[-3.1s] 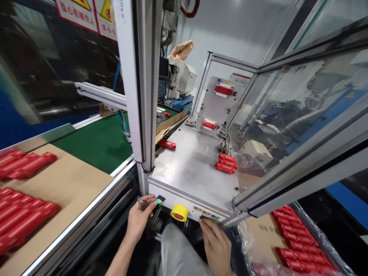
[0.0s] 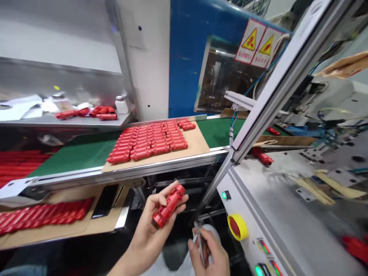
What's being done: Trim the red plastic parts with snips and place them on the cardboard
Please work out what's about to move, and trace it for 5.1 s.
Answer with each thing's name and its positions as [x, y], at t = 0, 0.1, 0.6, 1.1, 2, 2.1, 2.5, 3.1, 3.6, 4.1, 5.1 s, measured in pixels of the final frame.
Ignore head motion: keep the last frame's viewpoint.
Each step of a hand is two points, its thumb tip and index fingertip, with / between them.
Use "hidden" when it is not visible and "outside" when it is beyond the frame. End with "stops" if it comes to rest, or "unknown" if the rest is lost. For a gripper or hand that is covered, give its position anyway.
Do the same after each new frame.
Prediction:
metal snips: [200, 241] [197, 244] [186, 229] [186, 231] [199, 231] [203, 230] [192, 232] [189, 232] [194, 238] [190, 235] [191, 234]
red plastic tube part: [169, 205] [165, 213] [164, 231] [163, 235] [163, 235] [163, 234] [165, 240] [163, 242] [164, 244] [163, 248] [164, 247]
left hand: [176, 211]/[168, 208] [172, 220]/[162, 217] [167, 230]/[158, 235] [168, 238]/[160, 243] [167, 238]/[157, 238] [166, 236]/[157, 240] [165, 239]/[161, 246] [166, 245]/[160, 250] [164, 243]/[159, 250] [162, 253]/[159, 254] [165, 250]/[161, 252]
right hand: [191, 241]/[193, 231] [190, 239]/[191, 227] [191, 224]/[184, 210] [191, 227]/[185, 210] [194, 226]/[191, 217] [196, 225]/[194, 212] [201, 230]/[189, 213] [200, 228]/[189, 214] [196, 233]/[189, 217] [199, 235]/[190, 218] [200, 231]/[189, 219]

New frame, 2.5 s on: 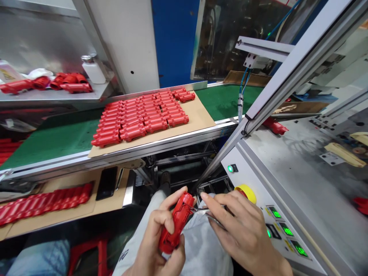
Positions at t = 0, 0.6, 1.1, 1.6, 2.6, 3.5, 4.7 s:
metal snips: [208, 215] [204, 214] [210, 220] [205, 217] [206, 216] [211, 224] [206, 219]
red plastic tube part: [177, 222] [175, 225] [176, 226] [176, 230] [177, 228] [178, 228] [169, 222]
left hand: [178, 227]/[174, 234] [179, 231]/[174, 239] [178, 230]/[173, 239] [176, 238]/[173, 243] [179, 235]/[175, 241] [181, 237]/[177, 238] [178, 222]/[180, 215]
right hand: [216, 209]/[203, 196] [215, 207]/[202, 196] [211, 214]/[203, 200] [215, 215]/[204, 201] [215, 211]/[203, 201] [212, 216]/[202, 204] [197, 220]/[193, 214]

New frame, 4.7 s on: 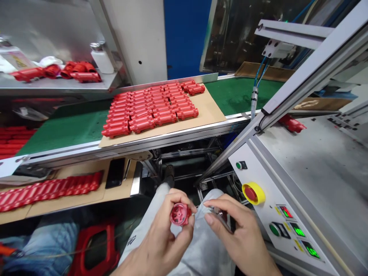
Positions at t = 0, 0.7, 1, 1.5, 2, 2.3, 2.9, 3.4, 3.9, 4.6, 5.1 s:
metal snips: [219, 215] [205, 219] [204, 223] [209, 226] [204, 226] [202, 223] [210, 220] [204, 220] stops
red plastic tube part: [180, 215] [187, 233] [186, 237] [185, 233] [187, 235] [186, 233] [186, 228] [186, 233] stops
left hand: [189, 215]/[192, 209] [188, 237]/[202, 205] [191, 234]/[203, 205] [189, 234]/[203, 205] [189, 234]/[203, 202] [188, 233]/[202, 202] [191, 235]/[198, 208] [201, 243]/[204, 218] [202, 243]/[203, 214] [200, 243]/[200, 211] [204, 246]/[201, 214]
right hand: [208, 214]/[204, 208] [189, 230]/[186, 228] [189, 232]/[185, 234] [209, 223]/[193, 204] [208, 218]/[196, 201] [204, 218]/[196, 202] [216, 218]/[205, 197] [211, 217]/[200, 197] [212, 217]/[200, 197] [210, 215]/[203, 195] [213, 216]/[204, 196]

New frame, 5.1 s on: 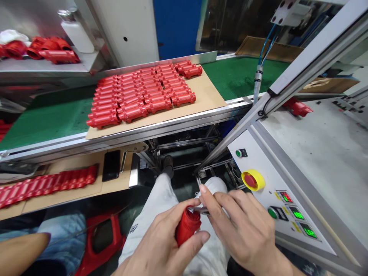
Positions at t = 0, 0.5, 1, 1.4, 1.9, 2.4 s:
metal snips: [203, 210] [202, 207] [203, 205] [218, 203] [232, 192] [218, 216]
red plastic tube part: [187, 225] [189, 223] [189, 220] [188, 221] [175, 202] [176, 214]
left hand: [205, 236]/[201, 204] [206, 231]/[204, 205] [206, 231]/[207, 203] [202, 234]/[202, 204] [186, 207]/[182, 196] [189, 223]/[174, 214]
right hand: [214, 206]/[204, 187] [212, 205]/[203, 186] [212, 200]/[203, 185] [206, 203]/[201, 187] [216, 192]/[210, 188] [209, 215]/[202, 211]

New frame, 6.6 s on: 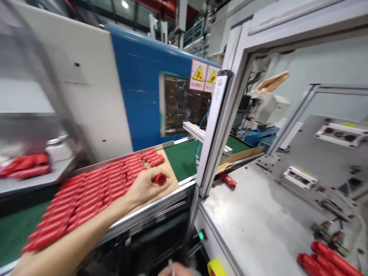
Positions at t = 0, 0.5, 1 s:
red plastic tube part: [159, 179] outside outside
left hand: [170, 181]/[168, 180] outside outside

